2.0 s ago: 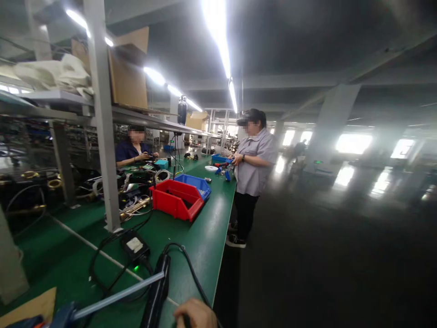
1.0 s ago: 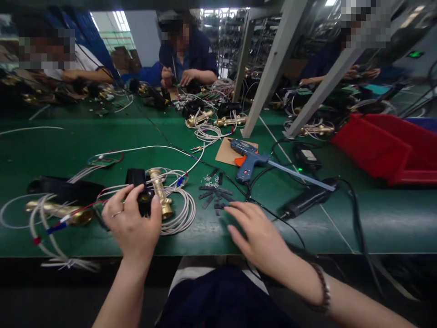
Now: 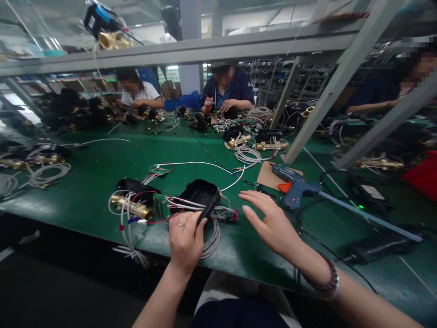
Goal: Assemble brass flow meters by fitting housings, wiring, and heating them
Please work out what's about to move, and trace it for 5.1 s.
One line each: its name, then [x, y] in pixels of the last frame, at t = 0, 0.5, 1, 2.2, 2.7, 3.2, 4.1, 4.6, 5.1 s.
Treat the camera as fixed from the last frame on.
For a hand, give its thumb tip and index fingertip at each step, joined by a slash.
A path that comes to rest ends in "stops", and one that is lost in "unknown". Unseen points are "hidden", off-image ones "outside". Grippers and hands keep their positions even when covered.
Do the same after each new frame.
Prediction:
brass flow meter with black housing and wires: [201, 202] [233, 218] [222, 216] [238, 229] [308, 253] [294, 260] [245, 251] [248, 255] [231, 232]
left hand: [202, 217]/[202, 213] [224, 261]/[238, 249] [230, 227]/[226, 216] [232, 221]/[222, 207] [227, 243]/[241, 206] [226, 197]/[231, 199] [232, 197]/[239, 199] [229, 195]/[237, 198] [231, 200]/[239, 200]
right hand: [244, 206]/[239, 197] [192, 221]/[202, 222] [240, 205]/[227, 203] [243, 224]/[227, 216] [315, 254]/[310, 244] [312, 258]/[295, 248] [256, 256]/[248, 258] [266, 249]/[255, 251] [244, 234]/[230, 228]

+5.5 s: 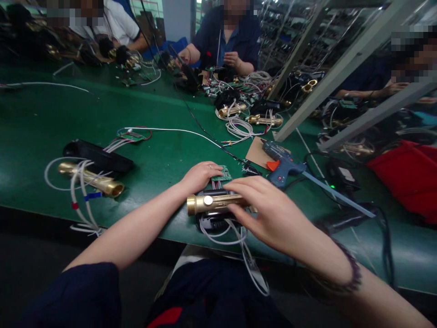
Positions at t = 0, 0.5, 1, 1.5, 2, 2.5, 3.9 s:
brass flow meter with black housing and wires: [217, 205] [252, 251] [217, 214] [229, 206] [229, 206] [229, 207] [227, 209]
left hand: [212, 173]/[223, 176] [219, 173]/[228, 172] [219, 178]/[225, 175] [205, 237]/[208, 197] [219, 231]/[215, 202] [221, 233]/[213, 197] [222, 225]/[206, 193]
right hand: [233, 209]/[225, 200] [252, 272]/[234, 264] [221, 222]/[213, 211] [243, 244]/[239, 254] [221, 237]/[222, 256] [222, 247]/[221, 265] [228, 245]/[219, 248]

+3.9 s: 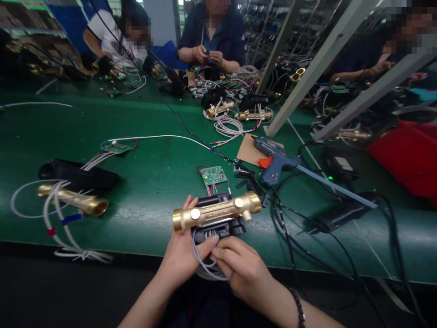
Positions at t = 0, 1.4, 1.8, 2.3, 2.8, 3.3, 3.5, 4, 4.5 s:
small black plastic clamp strip: hidden hidden [238, 169] [259, 163] [247, 243] [233, 244] [234, 234] [207, 233] [212, 229]
left hand: [213, 234]/[195, 200] [207, 241]/[199, 201] [207, 234]/[197, 200] [209, 231]/[196, 199] [216, 235]/[197, 198] [215, 235]/[196, 197] [214, 234]/[198, 204] [211, 240]/[195, 225] [211, 239]/[206, 236]
right hand: [219, 257]/[210, 260] [209, 175]/[201, 166] [241, 172]/[239, 172] [260, 160]/[250, 155] [260, 245]/[255, 248] [241, 242]/[238, 243] [245, 239]/[242, 230] [218, 243]/[208, 236] [228, 241]/[218, 231]

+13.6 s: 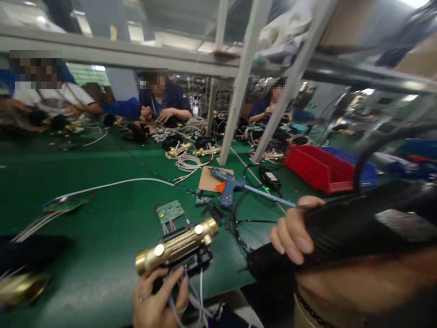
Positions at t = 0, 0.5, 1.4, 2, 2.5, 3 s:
black electric screwdriver: [352, 232] [241, 226] [282, 228] [299, 229] [280, 245] [284, 239]
right hand: outside/[302, 207] [190, 240]/[196, 220] unknown

